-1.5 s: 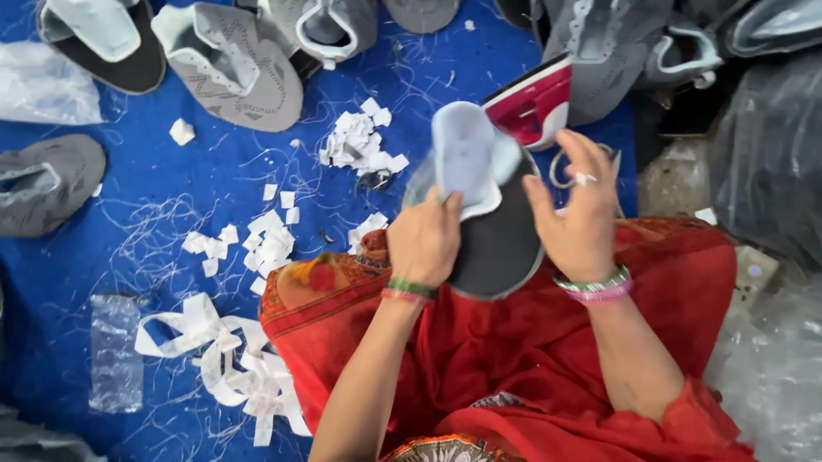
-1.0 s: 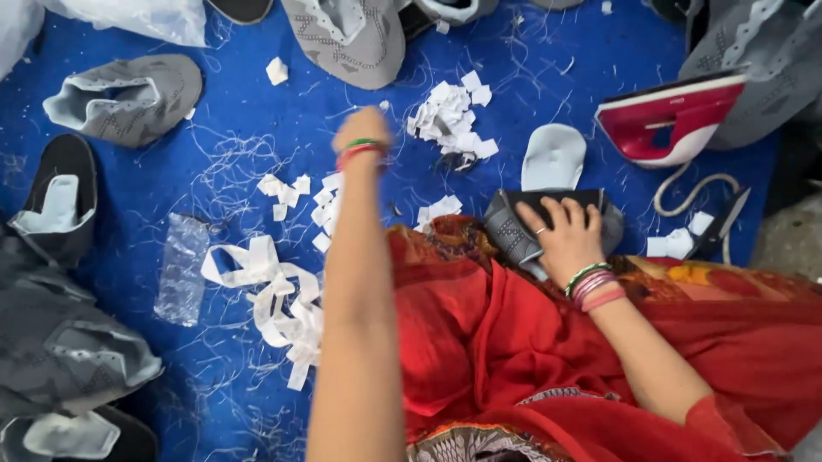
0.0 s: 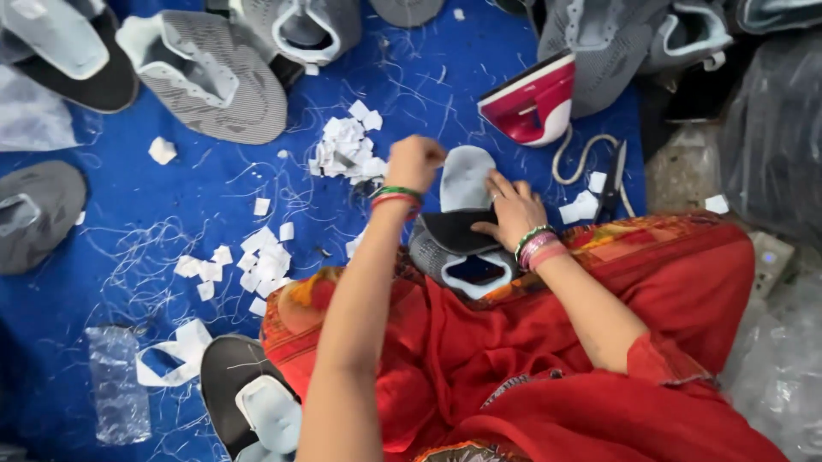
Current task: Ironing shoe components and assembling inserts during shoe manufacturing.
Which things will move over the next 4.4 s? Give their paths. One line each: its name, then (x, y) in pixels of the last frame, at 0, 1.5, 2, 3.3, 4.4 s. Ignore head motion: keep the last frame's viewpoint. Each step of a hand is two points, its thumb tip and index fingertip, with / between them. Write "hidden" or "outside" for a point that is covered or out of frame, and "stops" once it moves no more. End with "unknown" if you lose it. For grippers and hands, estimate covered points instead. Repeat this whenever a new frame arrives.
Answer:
pink and white iron: (530, 103) (518, 86) (511, 152) (499, 143) (553, 125)
left hand: (431, 156)/(439, 151) (451, 198)/(460, 166) (499, 215)/(481, 193) (524, 241)/(496, 203) (480, 184)/(477, 157)
right hand: (475, 225)/(486, 182) (512, 121)/(531, 101) (475, 165)/(494, 133) (464, 163)/(489, 124) (538, 155)/(556, 140)

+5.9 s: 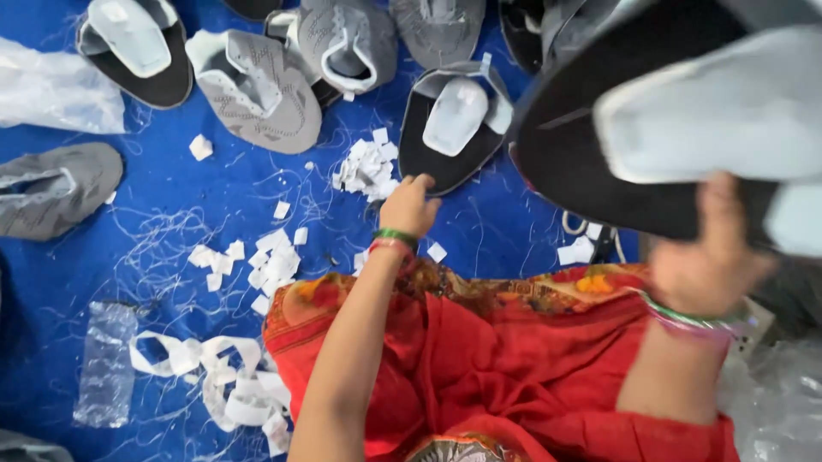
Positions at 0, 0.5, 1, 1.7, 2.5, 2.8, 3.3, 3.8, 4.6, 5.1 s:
pink and white iron: hidden (541, 160) (541, 160) (541, 160) (541, 160) (541, 160) (541, 160) (541, 160) (519, 183) (519, 189)
grey shoe upper with pale tongue: (681, 122) (705, 202) (585, 258) (515, 281) (459, 249) (458, 256) (462, 275) (454, 273) (470, 264) (466, 269)
grey shoe upper with pale tongue: (452, 124) (364, 71) hidden hidden hidden hidden hidden hidden hidden hidden
left hand: (443, 204)/(436, 181) (370, 77)/(363, 48) outside (496, 258)/(479, 245) (376, 266)/(360, 242) (368, 226)/(370, 224) (468, 198)/(471, 198) (456, 230)/(466, 205) (463, 227)/(475, 203) (517, 305)/(497, 260)
right hand: (695, 196)/(703, 176) (764, 258)/(763, 206) (673, 290)/(637, 270) (565, 222)/(584, 188) (451, 256)/(443, 243) (467, 251)/(459, 247) (461, 270)/(487, 210) (467, 266)/(473, 209) (480, 194)/(520, 170) (476, 194)/(508, 171)

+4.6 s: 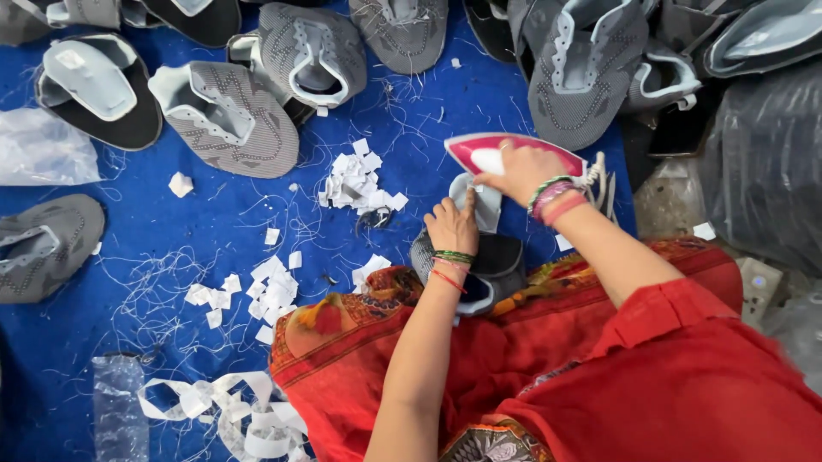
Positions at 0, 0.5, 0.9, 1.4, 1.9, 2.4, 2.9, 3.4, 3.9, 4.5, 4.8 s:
pink and white iron: (514, 158) (513, 165) (501, 175) (503, 152) (495, 178) (487, 125) (552, 183) (535, 188) (551, 173) stops
grey shoe upper with pale tongue: hidden hidden hidden hidden hidden hidden hidden outside outside (461, 222) (468, 238)
left hand: (462, 214)/(470, 188) (528, 280)/(501, 240) (526, 278)/(503, 239) (524, 275)/(503, 239) (525, 275)/(503, 236) (521, 269)/(502, 240) outside (225, 424)/(193, 412) outside (324, 246)/(288, 213) (464, 265)/(446, 242)
right hand: (476, 177)/(510, 148) (471, 178)/(499, 151) (464, 187)/(489, 159) (468, 173)/(491, 144) (466, 182)/(492, 159) (459, 135)/(494, 112) (535, 185)/(550, 181) (531, 180)/(530, 182) (534, 220)/(542, 203) (494, 238)/(474, 217) (513, 216)/(480, 214)

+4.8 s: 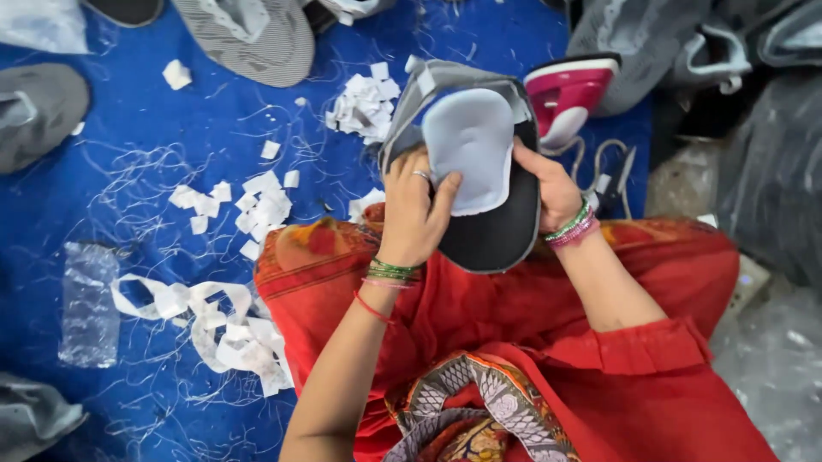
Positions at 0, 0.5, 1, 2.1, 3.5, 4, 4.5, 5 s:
grey shoe upper with pale tongue: (465, 160) (460, 212) (460, 202) (469, 208) (474, 221) (467, 219) stops
small white label: hidden hidden hidden hidden (486, 74) (487, 144) (483, 147) (491, 146)
left hand: (457, 175)/(442, 148) (452, 159)/(439, 162) (404, 155)/(402, 144) (416, 136)/(412, 129) (481, 78)/(477, 77) (481, 138)/(486, 136) (464, 155)/(477, 142) (455, 179)/(472, 152)
right hand: (514, 143)/(481, 137) (463, 259)/(441, 230) (455, 208)/(443, 198) (458, 235)/(450, 209) (470, 208)/(483, 174) (464, 203)/(493, 158) (461, 203)/(488, 154) (474, 203)/(487, 154)

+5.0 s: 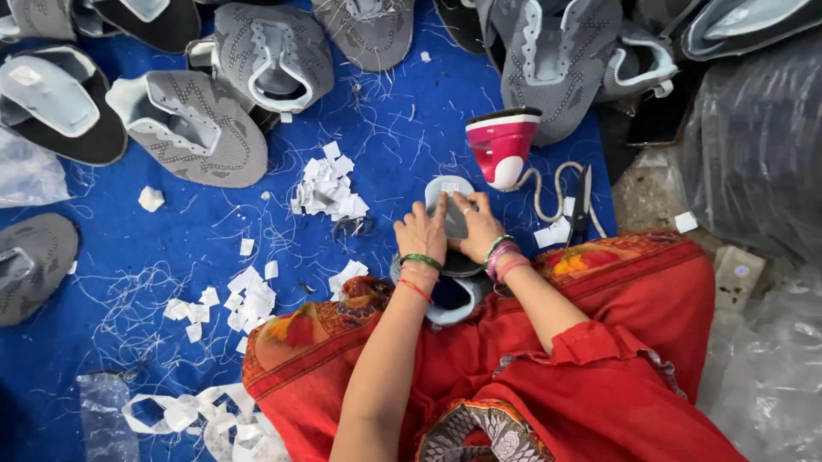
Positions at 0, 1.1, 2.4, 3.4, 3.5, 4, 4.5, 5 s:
pink and white iron: (503, 148) (487, 189) (472, 188) (492, 129) (521, 150) (484, 194) (481, 164) (481, 164)
grey shoe upper with pale tongue: hidden hidden hidden (201, 431) (201, 431) (201, 431) (166, 456) (265, 351)
left hand: (432, 222)/(443, 194) (510, 290)/(475, 256) (509, 284)/(486, 242) (505, 277)/(483, 238) (495, 266)/(484, 238) (429, 117)/(413, 110) outside (187, 312)/(222, 281)
right hand: (454, 243)/(457, 194) (456, 197)/(475, 170) (444, 195)/(466, 170) (491, 139)/(524, 126) (517, 160)/(549, 146) (495, 200)/(516, 182) (521, 245)/(532, 232) (371, 365)/(368, 288)

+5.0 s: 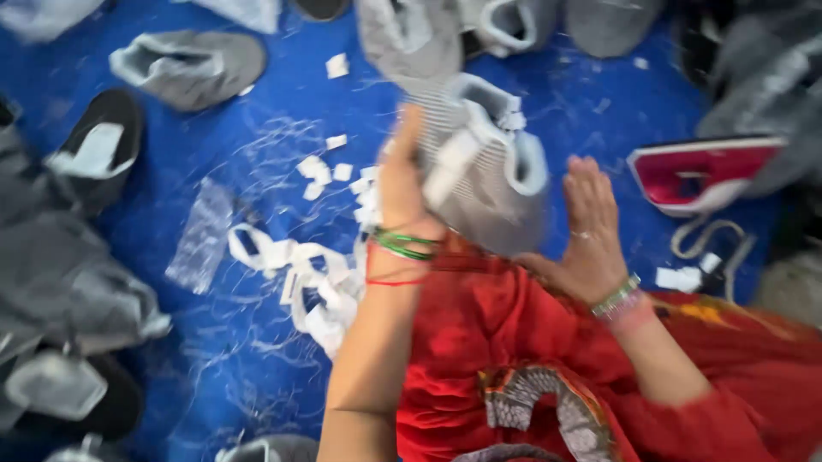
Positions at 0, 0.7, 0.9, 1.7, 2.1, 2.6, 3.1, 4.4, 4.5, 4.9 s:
pink and white iron: (700, 173) (700, 173) (700, 173) (700, 173) (700, 173) (700, 173) (700, 173) (643, 161) (654, 147) (644, 155)
grey shoe upper with pale tongue: (475, 164) (593, 199) (572, 204) (564, 210) (563, 217) (560, 210) (553, 221) (569, 216) stops
small white label: hidden hidden hidden hidden (628, 218) (578, 188) (570, 173) hidden hidden hidden
left hand: (412, 111)/(445, 101) (587, 171)/(565, 175) (576, 182)/(558, 163) (577, 218)/(575, 200) (583, 225)/(578, 210) (583, 222)/(577, 207) (584, 206)/(571, 174) (595, 212)/(571, 182) (590, 214)/(562, 184) (602, 232)/(589, 199)
right hand: (516, 244)/(570, 163) (654, 192)/(668, 172) (539, 256)/(542, 250) (657, 240)/(658, 234) (635, 215)/(637, 210) (592, 187)/(590, 182) (579, 167)/(576, 153) (585, 173)/(621, 153) (596, 155)/(631, 145) (590, 161)/(625, 148)

